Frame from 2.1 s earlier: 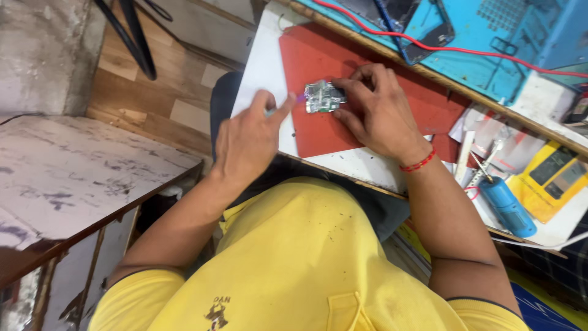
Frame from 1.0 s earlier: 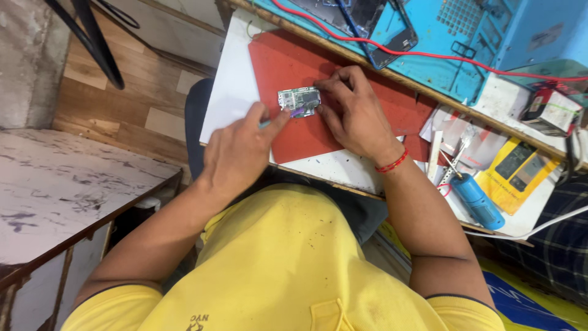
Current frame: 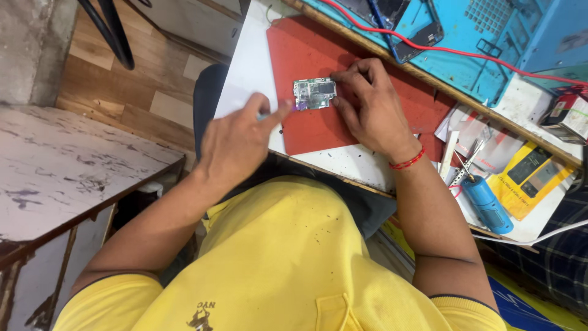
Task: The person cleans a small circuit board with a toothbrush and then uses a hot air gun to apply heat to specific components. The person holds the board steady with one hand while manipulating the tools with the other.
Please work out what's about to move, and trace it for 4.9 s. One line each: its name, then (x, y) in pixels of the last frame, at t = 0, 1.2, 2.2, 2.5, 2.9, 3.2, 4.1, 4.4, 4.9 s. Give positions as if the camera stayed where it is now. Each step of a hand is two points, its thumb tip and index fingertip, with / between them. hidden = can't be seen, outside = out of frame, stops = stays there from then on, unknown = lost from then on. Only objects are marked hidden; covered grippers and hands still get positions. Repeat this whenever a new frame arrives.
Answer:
purple toothbrush: (280, 111) (274, 112) (276, 104) (289, 101) (289, 105) (293, 109) (296, 115) (297, 114) (280, 100)
left hand: (262, 117)/(292, 106) (256, 123)/(284, 104) (269, 114)/(291, 99) (275, 114)/(298, 93) (274, 117)/(294, 98) (277, 121)/(297, 102) (277, 136)/(303, 112) (278, 132)/(303, 110) (267, 114)/(290, 96)
right hand: (339, 102)/(336, 77) (337, 103)/(335, 77) (338, 104)/(335, 78) (335, 105)/(333, 78) (335, 105)/(333, 78) (335, 105)/(333, 77) (342, 109)/(340, 88) (360, 93)/(357, 66) (342, 112)/(337, 86)

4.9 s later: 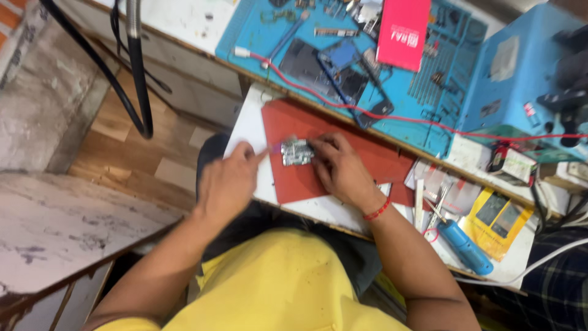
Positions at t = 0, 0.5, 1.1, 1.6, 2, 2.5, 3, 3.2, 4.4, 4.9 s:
purple toothbrush: (265, 154) (267, 159) (265, 160) (278, 162) (270, 157) (267, 157) (265, 156) (272, 167) (266, 160) (265, 160)
left hand: (254, 165)/(272, 150) (256, 165)/(273, 152) (250, 163)/(271, 149) (265, 165)/(278, 153) (258, 170)/(280, 157) (256, 170)/(279, 155) (251, 171)/(272, 155) (257, 174)/(277, 161) (254, 170)/(271, 152) (253, 170)/(272, 152)

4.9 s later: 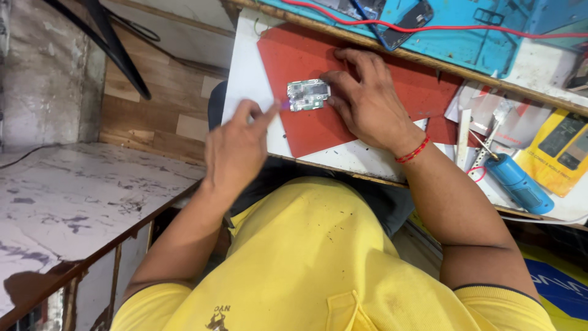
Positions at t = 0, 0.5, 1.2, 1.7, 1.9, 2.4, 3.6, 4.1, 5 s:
small green circuit board: (309, 95) (308, 94) (307, 96) (305, 94) (306, 95) (310, 95) (306, 96) (306, 96) (296, 96)
purple toothbrush: (271, 111) (271, 112) (286, 119) (275, 115) (268, 106) (265, 102) (269, 100) (268, 111) (275, 119)
left hand: (259, 124)/(277, 100) (261, 124)/(277, 101) (267, 130)/(287, 109) (265, 132)/(284, 110) (259, 127)/(276, 104) (259, 125)/(274, 101) (261, 119)/(277, 98) (261, 124)/(280, 105) (279, 132)/(288, 123)
right hand: (330, 103)/(326, 77) (331, 102)/(326, 78) (331, 101)/(327, 77) (330, 101)/(325, 76) (328, 104)/(324, 79) (333, 103)/(327, 78) (329, 102)/(323, 79) (330, 104)/(323, 80) (315, 121)/(315, 95)

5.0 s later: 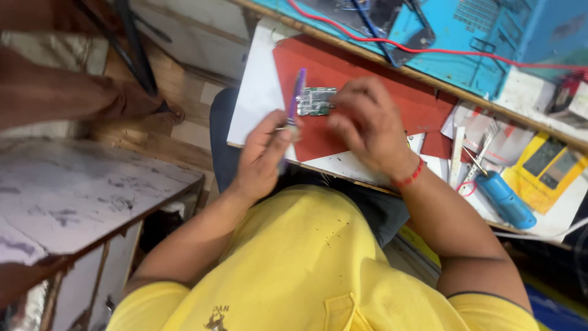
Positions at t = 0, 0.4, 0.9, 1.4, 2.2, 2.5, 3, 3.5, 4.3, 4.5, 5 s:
purple toothbrush: (291, 118) (367, 108) (338, 124) (351, 120) (343, 129) (331, 121) (341, 131) (321, 120) (344, 128) (338, 103) (342, 120)
left hand: (294, 131)/(303, 124) (313, 116)/(299, 72) (318, 125)/(300, 94) (314, 126)/(297, 99) (316, 127)/(298, 97) (315, 126)/(299, 89) (315, 124)/(297, 88) (314, 123)/(297, 82) (314, 122)/(296, 94) stops
right hand: (329, 123)/(333, 98) (365, 134)/(363, 102) (360, 146)/(342, 113) (363, 145)/(348, 114) (362, 154)/(347, 121) (352, 150)/(335, 116) (358, 152)/(340, 120) (342, 142)/(323, 111) (365, 156)/(344, 117) (360, 136)/(340, 97) (372, 145)/(349, 106)

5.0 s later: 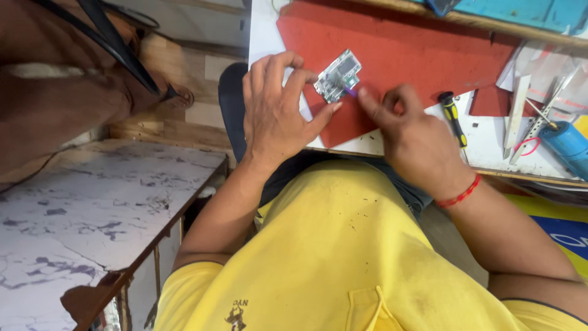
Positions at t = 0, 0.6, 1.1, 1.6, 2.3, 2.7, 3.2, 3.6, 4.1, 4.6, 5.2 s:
small green circuit board: (337, 76) (337, 78) (334, 78) (328, 89) (346, 75) (346, 75) (346, 75) (343, 87) (344, 80) stops
purple toothbrush: (364, 99) (366, 97) (372, 81) (431, 128) hidden hidden (385, 95) (358, 108) (355, 113) (369, 98) (370, 95)
left hand: (334, 106)/(313, 79) (334, 107)/(312, 81) (331, 107)/(310, 83) (346, 127)/(318, 91) (443, 287)/(455, 207) (473, 309)/(487, 224) (339, 110)/(311, 58) (341, 117)/(325, 83) (339, 112)/(322, 83) stops
right hand: (401, 120)/(370, 83) (390, 122)/(364, 89) (391, 119)/(365, 84) (404, 126)/(422, 95) (393, 114)/(396, 84) (400, 127)/(404, 98) (396, 122)/(392, 80) (388, 137)/(361, 98) (388, 134)/(360, 96) (391, 124)/(362, 88) (393, 129)/(366, 88)

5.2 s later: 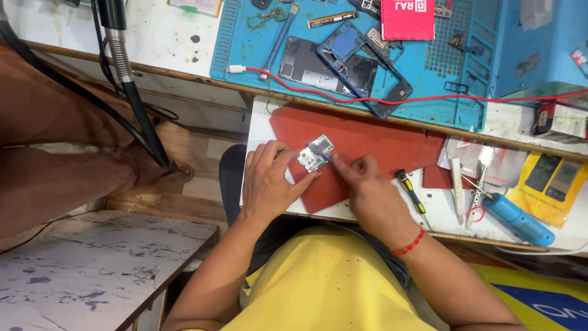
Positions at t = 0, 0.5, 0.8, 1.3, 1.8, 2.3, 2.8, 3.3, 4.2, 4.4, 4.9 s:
purple toothbrush: (338, 164) (340, 165) (330, 177) (326, 177) (338, 183) (322, 170) (349, 160) (342, 171) (334, 170) (345, 166) (331, 173)
right hand: (358, 191)/(334, 158) (356, 185)/(334, 154) (360, 194)/(334, 164) (354, 194)/(327, 163) (359, 205)/(334, 172) (349, 195)/(322, 166) (366, 186)/(346, 157) (367, 193)/(345, 162) (358, 188)/(336, 157) (365, 190)/(343, 160) (357, 189)/(335, 159)

